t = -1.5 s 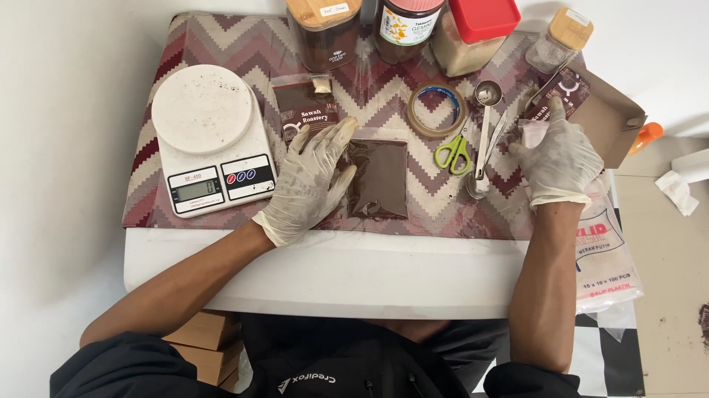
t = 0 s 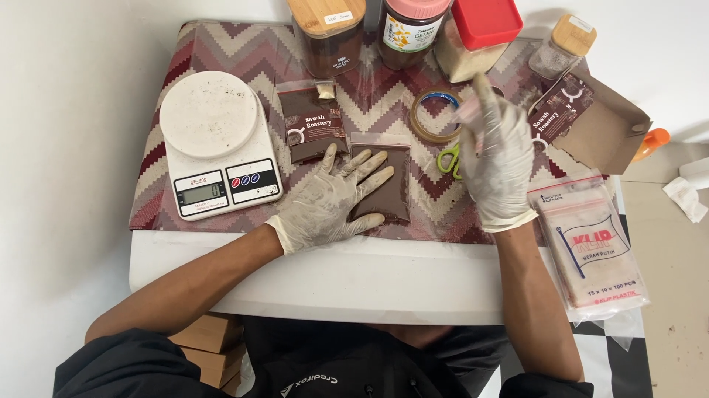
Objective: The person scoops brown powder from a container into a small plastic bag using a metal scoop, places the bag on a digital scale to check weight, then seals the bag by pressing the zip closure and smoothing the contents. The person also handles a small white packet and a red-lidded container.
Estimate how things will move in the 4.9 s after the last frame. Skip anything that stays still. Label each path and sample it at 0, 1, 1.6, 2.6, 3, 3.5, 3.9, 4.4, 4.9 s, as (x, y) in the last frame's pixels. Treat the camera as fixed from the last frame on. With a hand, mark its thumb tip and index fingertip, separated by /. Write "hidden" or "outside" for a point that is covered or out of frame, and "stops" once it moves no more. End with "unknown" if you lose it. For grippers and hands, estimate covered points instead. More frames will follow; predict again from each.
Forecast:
bundle of small pink-edged zip bags: (469, 113) (381, 169) (382, 174) (380, 171) (381, 177) (385, 174) (471, 118) (500, 138) (515, 150)
small clear zip bag: hidden hidden hidden hidden hidden (367, 166) (365, 157) (357, 176) (362, 193)
left hand: (381, 222)/(394, 171) (351, 191)/(368, 166) (361, 185)/(373, 173) (349, 177)/(363, 171) (357, 180)/(367, 177) (349, 175)/(359, 170) (354, 150)/(350, 139) (361, 169)/(357, 134) (367, 186)/(365, 150)
right hand: (475, 125)/(486, 74) (381, 179)/(384, 129) (382, 180)/(382, 141) (383, 176)/(370, 167) (378, 179)/(369, 167) (383, 176)/(380, 168) (464, 121)/(460, 106) (481, 128)/(484, 104) (373, 188)/(375, 180)

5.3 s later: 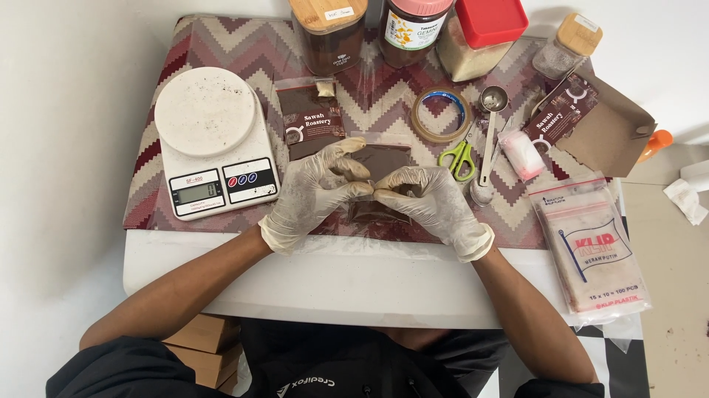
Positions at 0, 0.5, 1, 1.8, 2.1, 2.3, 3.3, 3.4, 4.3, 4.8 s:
small clear zip bag: (369, 193) (372, 192) (373, 187) (373, 186) (371, 186) (371, 186) (372, 180) (374, 181) (384, 190) (384, 190)
left hand: (365, 187)/(364, 148) (372, 188)/(360, 148) (367, 183)/(366, 153) (380, 198)/(370, 163) (370, 196)/(365, 175) (369, 193)/(364, 169) (379, 186)/(380, 162) (377, 186)/(381, 165) (379, 200)/(386, 181) (378, 202)/(384, 184)
right hand: (393, 186)/(379, 190) (396, 192)/(388, 180) (372, 191)/(377, 188) (375, 188)/(376, 184) (371, 196)/(377, 181) (368, 203)/(379, 178) (373, 181)/(378, 175) (374, 183)/(379, 177) (377, 204)/(377, 181) (381, 206)/(377, 177)

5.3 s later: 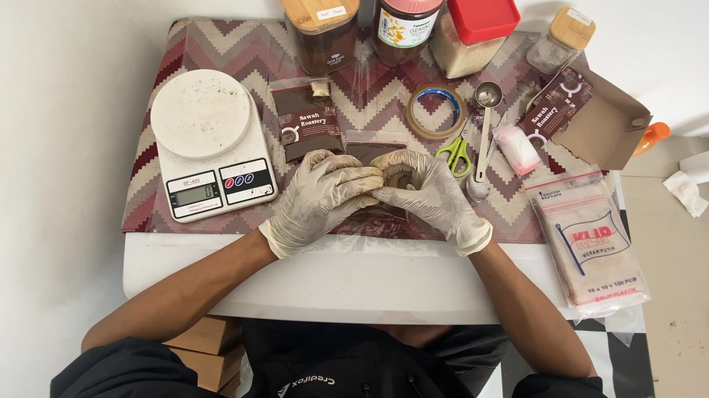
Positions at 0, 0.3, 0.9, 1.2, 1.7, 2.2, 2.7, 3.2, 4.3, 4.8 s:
small clear zip bag: (377, 186) (365, 173) (353, 159) (356, 167) (352, 165) (354, 168) (355, 169) stops
square glass jar of beige powder: (464, 49) (464, 49) (464, 49) (464, 49) (464, 52) (441, 194) (425, 191) (421, 190) (423, 184) (423, 184)
red square lid: (484, 14) (484, 14) (484, 14) (484, 14) (486, 9) (465, 166) (436, 167) (440, 169) (430, 170) (452, 101)
left hand: (378, 201)/(383, 182) (373, 184)/(369, 160) (360, 166)/(356, 152) (359, 169)/(356, 156) (358, 166)/(353, 154) (359, 170)/(351, 158) (359, 170)/(351, 155) (354, 168)/(352, 157) (359, 173)/(357, 163) (362, 176)/(360, 166)
right hand: (389, 178)/(370, 179) (403, 157)/(406, 138) (424, 135)/(431, 112) (438, 27)/outside (453, 31)/outside (427, 197)/(501, 120) (389, 185)/(461, 130) (426, 208)/(462, 114) (402, 193)/(456, 115) (429, 126)/(477, 58)

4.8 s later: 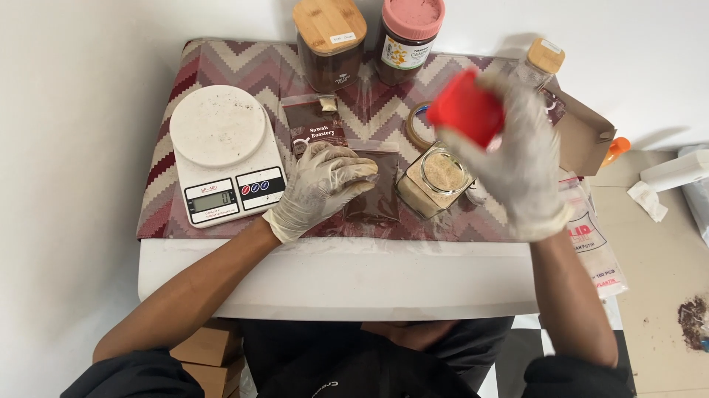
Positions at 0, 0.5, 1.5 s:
red square lid: (468, 109) (450, 70) (424, 12)

